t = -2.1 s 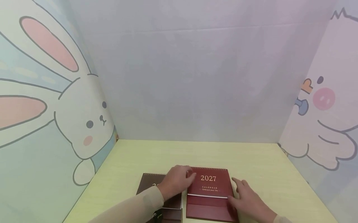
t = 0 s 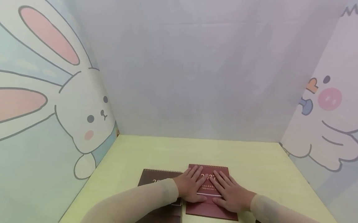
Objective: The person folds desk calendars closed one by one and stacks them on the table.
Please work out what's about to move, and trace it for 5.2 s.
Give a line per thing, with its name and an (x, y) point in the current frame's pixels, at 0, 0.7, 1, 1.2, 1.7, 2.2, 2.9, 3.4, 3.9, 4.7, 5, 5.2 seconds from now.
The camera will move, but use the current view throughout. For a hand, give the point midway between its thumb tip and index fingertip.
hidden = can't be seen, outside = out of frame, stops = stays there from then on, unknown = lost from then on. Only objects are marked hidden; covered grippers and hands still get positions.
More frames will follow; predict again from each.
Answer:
red 2027 desk calendar: (210, 191) (210, 191) (210, 191) (210, 191) (210, 191) (210, 191) (211, 190) (210, 190) (211, 188) (215, 182) stops

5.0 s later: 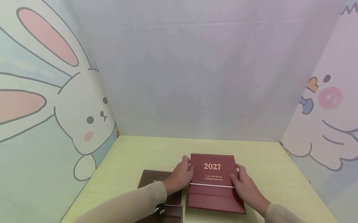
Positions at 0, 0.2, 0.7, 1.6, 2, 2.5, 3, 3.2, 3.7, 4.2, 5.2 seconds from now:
red 2027 desk calendar: (215, 183) (213, 183) (208, 184) (196, 185) (192, 185) (188, 185) (184, 185) (182, 185) (177, 185) (172, 184) (162, 188)
left hand: (194, 167) (192, 167) (187, 167) (177, 170) (172, 170) (168, 170) (164, 170) (162, 170) (157, 171) (154, 171) (146, 174)
right hand: (236, 170) (233, 171) (227, 171) (216, 172) (211, 172) (207, 172) (203, 172) (201, 172) (196, 172) (191, 173) (182, 179)

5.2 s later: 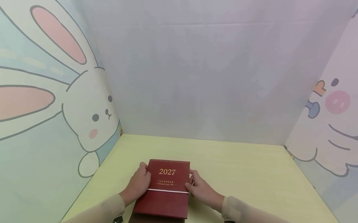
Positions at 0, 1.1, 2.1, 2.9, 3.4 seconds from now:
red 2027 desk calendar: (165, 188) (162, 192) (163, 192) (169, 188) (182, 179)
dark brown desk calendar: (156, 219) (156, 219) (150, 220) (162, 218) (181, 206)
left hand: (149, 173) (146, 178) (149, 176) (155, 174) (166, 169)
right hand: (185, 179) (182, 186) (176, 191) (183, 185) (198, 176)

